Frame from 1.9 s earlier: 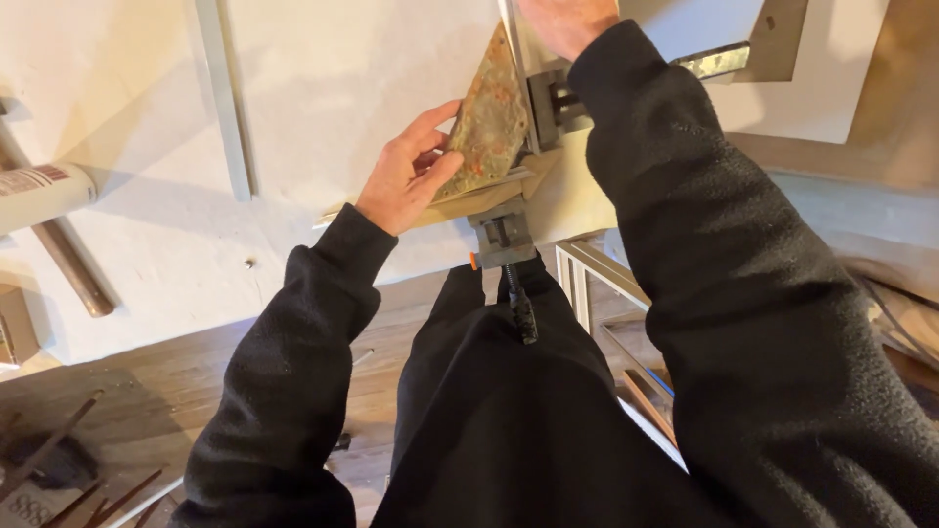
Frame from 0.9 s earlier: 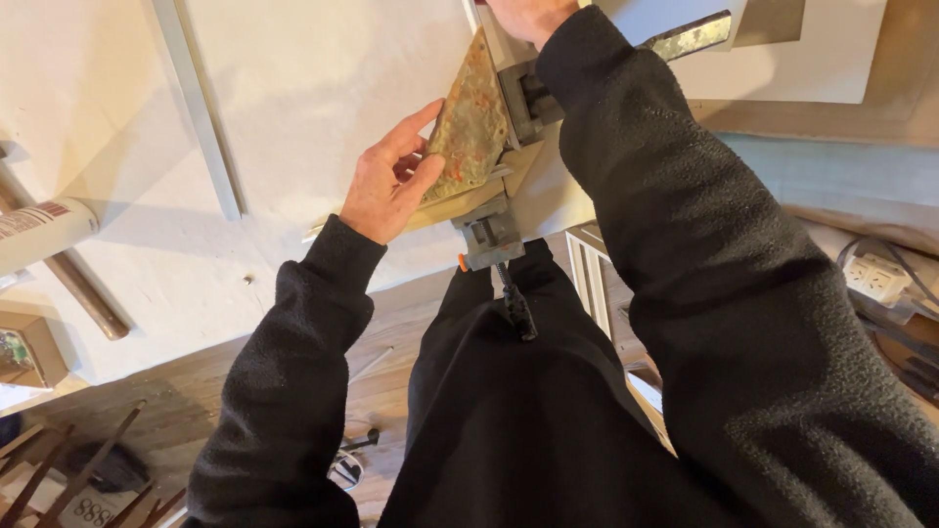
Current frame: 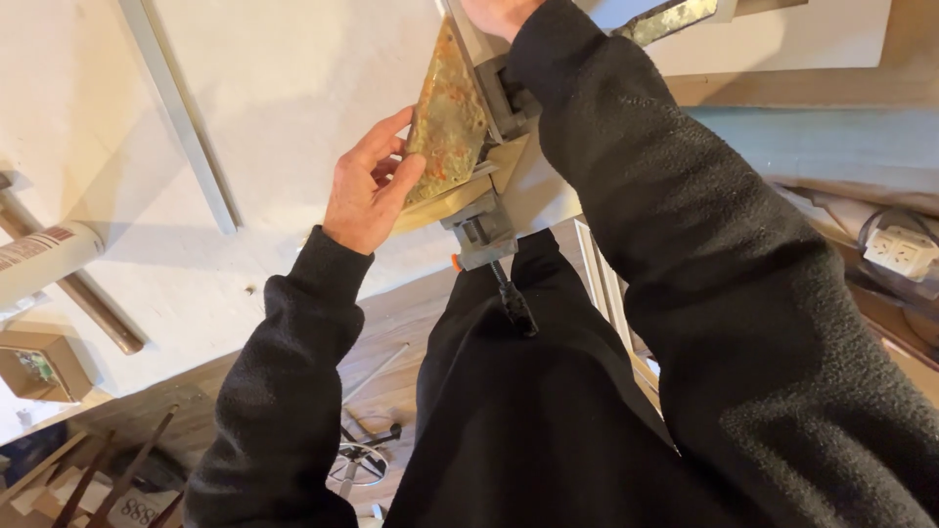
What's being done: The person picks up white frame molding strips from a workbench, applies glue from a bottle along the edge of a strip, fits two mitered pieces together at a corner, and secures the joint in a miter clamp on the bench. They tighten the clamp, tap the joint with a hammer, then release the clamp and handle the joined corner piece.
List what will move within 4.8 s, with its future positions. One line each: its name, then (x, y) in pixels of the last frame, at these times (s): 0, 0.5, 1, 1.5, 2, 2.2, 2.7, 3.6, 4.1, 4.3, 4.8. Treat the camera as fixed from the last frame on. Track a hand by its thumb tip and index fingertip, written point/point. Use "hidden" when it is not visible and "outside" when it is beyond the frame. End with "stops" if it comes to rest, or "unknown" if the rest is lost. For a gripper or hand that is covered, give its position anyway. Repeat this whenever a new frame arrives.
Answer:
pine wood block with angled end: (450, 199) (450, 199) (450, 199) (431, 199) (433, 201) (436, 199) (432, 203) (431, 207) (434, 207) (436, 205) (447, 199)
short white molding strip: (428, 198) (428, 198) (428, 198) (417, 188) (413, 193) (416, 193) (415, 194) (410, 197) (398, 208) (395, 206) (365, 222)
long white molding strip: (443, 10) (433, 26) (417, 50) stops
left hand: (419, 159)/(412, 107) (413, 156)/(405, 96) (415, 159)/(404, 96) (404, 193)/(410, 156) (406, 217)/(407, 173) (406, 216)/(408, 178) (405, 212)/(407, 182) (399, 215)/(407, 173) (368, 251)/(370, 231) (385, 244)/(396, 227) (441, 222)/(463, 193)

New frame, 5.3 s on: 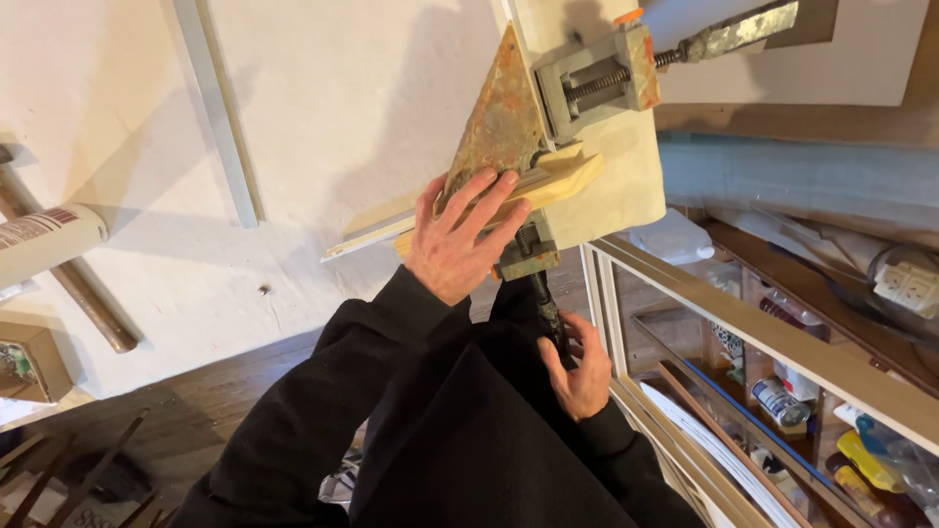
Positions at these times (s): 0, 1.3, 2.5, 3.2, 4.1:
black clamp screw handle: (556, 331) (541, 323) (545, 326) (550, 313) (545, 323)
left hand: (500, 226)/(522, 202) (494, 227)/(518, 204) (494, 228)/(521, 202) (504, 229)/(525, 197) (545, 213)/(554, 161)
right hand: (543, 341)/(568, 311) (558, 326)/(536, 334) (566, 316)/(529, 335) (549, 304)/(551, 305) unknown

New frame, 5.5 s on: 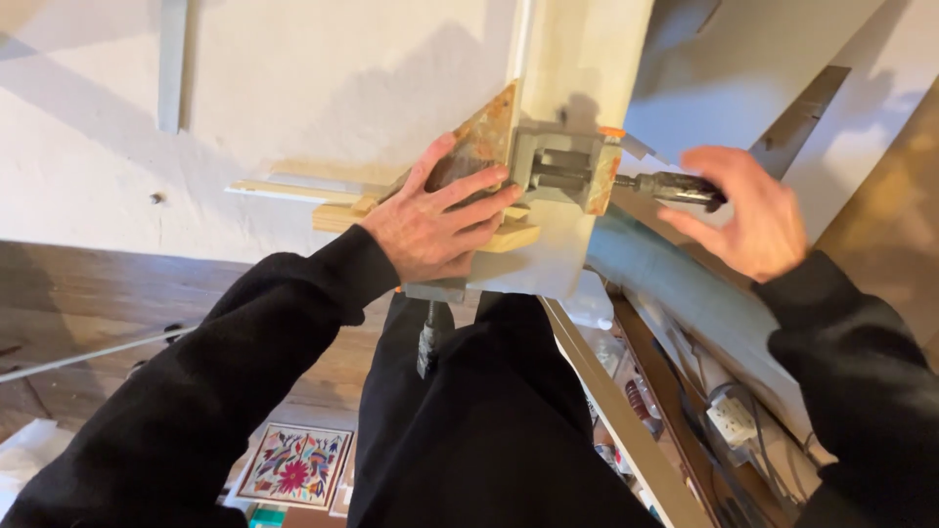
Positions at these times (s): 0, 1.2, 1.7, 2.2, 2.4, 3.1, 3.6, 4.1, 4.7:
black clamp screw handle: (682, 189) (677, 189) (673, 190) (681, 186) (681, 187) (660, 187) stops
right hand: (687, 183)/(678, 174) (679, 177)/(681, 181) (697, 177)/(685, 179) (679, 198)/(687, 173) (691, 177)/(670, 188) (646, 196)/(668, 189) (643, 189)/(667, 192) (634, 199)/(664, 201) (491, 336)/(487, 328)

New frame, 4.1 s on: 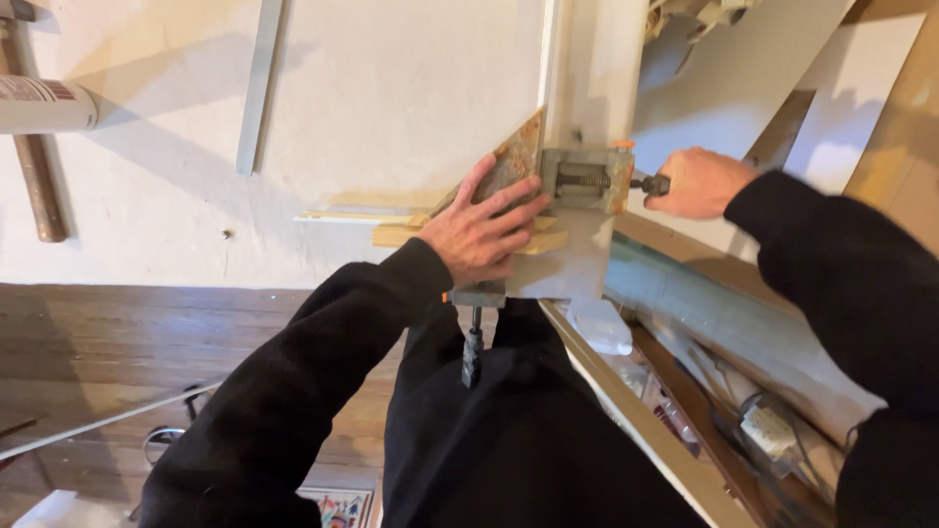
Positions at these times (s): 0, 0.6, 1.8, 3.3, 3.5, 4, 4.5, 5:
pine wood block with angled end: (469, 239) (484, 241) (469, 239) (449, 235) stops
short white molding strip: (409, 220) (409, 220) (409, 220) (423, 224) (423, 224) (430, 227) stops
left hand: (506, 262)/(514, 232) (498, 247)/(526, 213) (396, 210)/(411, 183) (389, 217)/(407, 210) (392, 217)/(410, 209) (397, 217)/(414, 209) (399, 219)/(415, 212) (395, 220)/(411, 216)
right hand: (652, 205)/(679, 205) (538, 336)/(531, 332) (452, 259)/(540, 241) (460, 264)/(498, 242) (459, 263)/(497, 242) (462, 261)/(499, 242) (465, 263)/(501, 244) (467, 260)/(507, 238)

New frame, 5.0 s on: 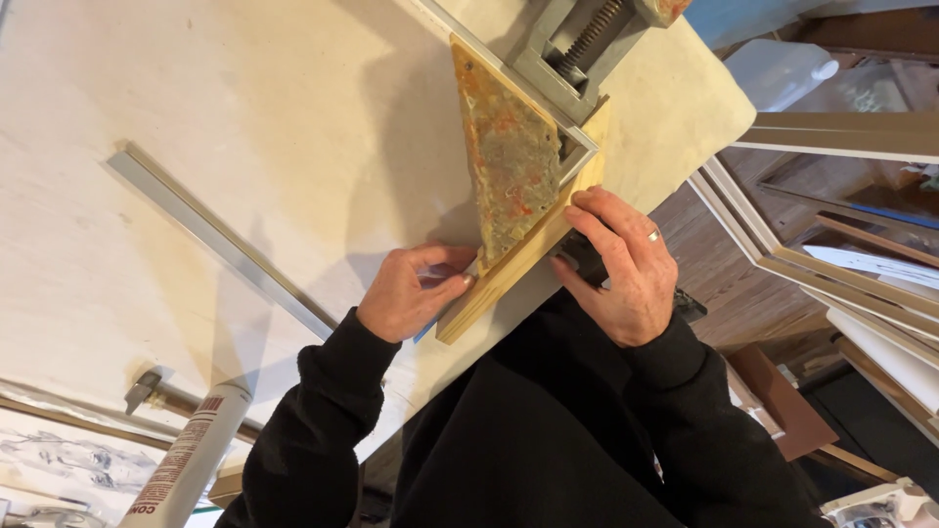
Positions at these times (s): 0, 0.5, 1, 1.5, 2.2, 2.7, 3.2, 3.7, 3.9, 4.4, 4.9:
left hand: (465, 279)/(475, 255) (466, 282)/(473, 258) (464, 283)/(472, 261) (465, 284)/(472, 260) (463, 283)/(470, 261) (463, 283)/(469, 259) (465, 286)/(471, 263) (461, 286)/(466, 262) (456, 289)/(461, 266) stops
right hand: (558, 259)/(572, 211) (559, 261)/(576, 196) (662, 300)/(648, 298) (608, 293)/(653, 226) (560, 266)/(581, 196) (589, 170)/(614, 136) (582, 162)/(607, 139) (671, 137)/(679, 106) (647, 191)/(673, 123) (605, 230)/(671, 130) (627, 233)/(654, 135)

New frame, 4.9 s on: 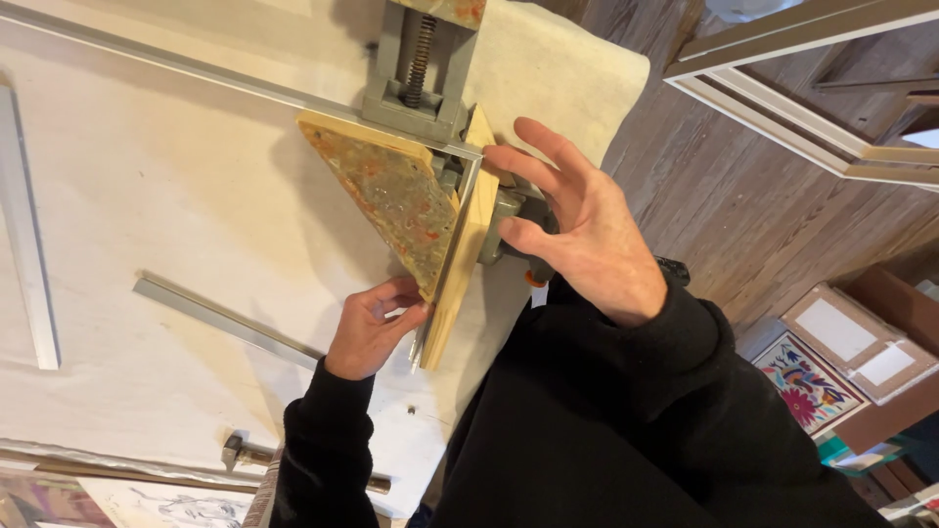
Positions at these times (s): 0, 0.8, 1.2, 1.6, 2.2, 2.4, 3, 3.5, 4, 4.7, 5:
black clamp screw handle: (668, 270) (668, 270) (668, 270) (668, 270) (668, 270) (668, 270) (646, 273) (644, 272) (644, 269) (643, 271) (635, 270)
right hand: (505, 232)/(522, 124) (645, 159)/(627, 119) (485, 158)/(489, 110) (472, 150)/(473, 101) (478, 156)/(472, 100) (559, 187)/(554, 136) (641, 279)/(632, 248) (655, 258)/(636, 263) (648, 259)/(629, 278) (637, 272)/(629, 263) (633, 270)/(625, 261)

